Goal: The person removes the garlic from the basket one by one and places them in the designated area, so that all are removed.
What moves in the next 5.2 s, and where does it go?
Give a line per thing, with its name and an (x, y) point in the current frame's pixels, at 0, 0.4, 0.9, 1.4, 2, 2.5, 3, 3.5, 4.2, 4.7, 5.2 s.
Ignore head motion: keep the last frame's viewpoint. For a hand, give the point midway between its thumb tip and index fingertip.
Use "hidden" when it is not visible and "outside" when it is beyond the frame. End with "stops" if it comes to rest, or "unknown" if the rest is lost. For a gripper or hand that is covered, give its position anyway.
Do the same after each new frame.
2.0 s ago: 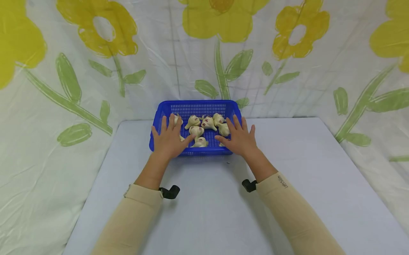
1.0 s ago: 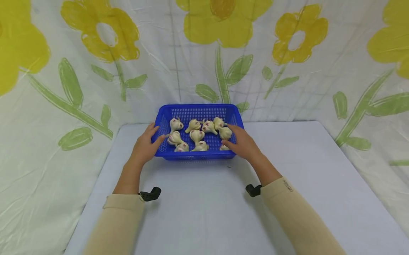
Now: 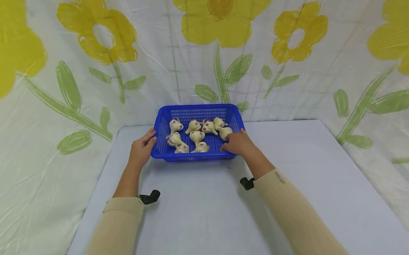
white garlic bulb: (224, 149) (224, 148) (224, 148) (221, 145) (220, 144) (219, 143) (218, 142) (218, 137) (219, 134) (224, 130) (231, 124)
left hand: (153, 133) (152, 133) (153, 135) (155, 137) (157, 146) (155, 144) stops
right hand: (221, 144) (222, 146) (220, 146) (218, 143) (216, 145) (216, 142) (216, 140) (216, 136) (219, 132) (223, 129) (232, 123)

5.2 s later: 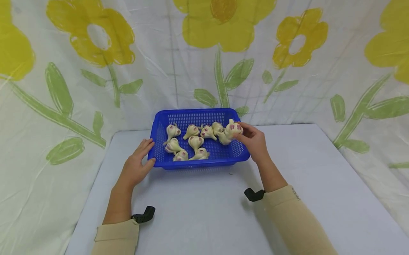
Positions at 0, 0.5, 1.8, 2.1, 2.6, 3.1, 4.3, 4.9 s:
white garlic bulb: (233, 130) (251, 123) (260, 136) stops
right hand: (233, 129) (252, 121) (262, 134) (262, 134) (262, 134) (264, 128) (201, 140) (198, 150)

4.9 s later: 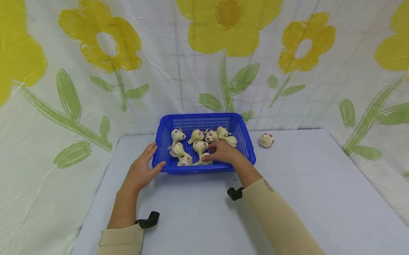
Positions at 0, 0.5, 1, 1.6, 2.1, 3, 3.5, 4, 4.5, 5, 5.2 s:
white garlic bulb: (205, 159) (206, 159) (203, 157) (204, 146) (205, 143) (207, 138) (208, 137) stops
right hand: (202, 154) (204, 162) (200, 156) (202, 144) (203, 141) (206, 137) stops

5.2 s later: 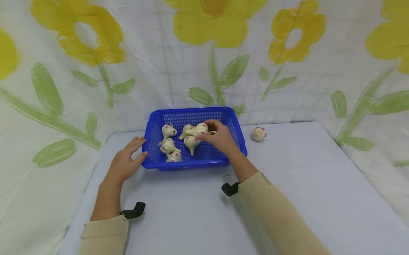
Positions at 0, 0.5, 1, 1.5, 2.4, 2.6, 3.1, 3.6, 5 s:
white garlic bulb: (200, 130) (200, 130) (200, 130) (207, 124) (266, 116) (272, 120) (275, 132) stops
right hand: (197, 130) (196, 130) (197, 130) (205, 124) (265, 114) (270, 120) (275, 129) stops

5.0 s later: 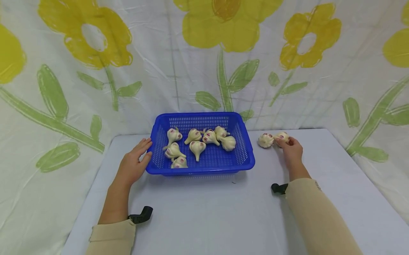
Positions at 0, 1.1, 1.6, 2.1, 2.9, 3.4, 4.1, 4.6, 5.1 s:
white garlic bulb: (228, 143) (228, 143) (228, 143) (228, 143) (226, 143) (225, 145) (222, 149) (219, 148) (218, 145)
right hand: (282, 137) (285, 135) (272, 120) (229, 125) (219, 141) (220, 146) (216, 149) stops

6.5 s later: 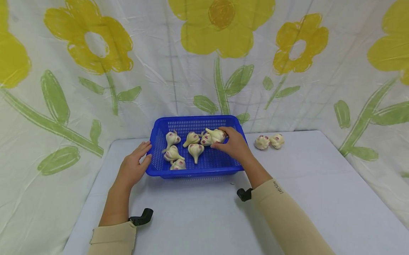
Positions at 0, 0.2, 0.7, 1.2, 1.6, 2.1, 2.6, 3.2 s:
white garlic bulb: (217, 135) (217, 135) (218, 136) (218, 136) (218, 135) (225, 130) stops
right hand: (212, 137) (212, 136) (213, 136) (212, 136) (213, 136) (220, 130) stops

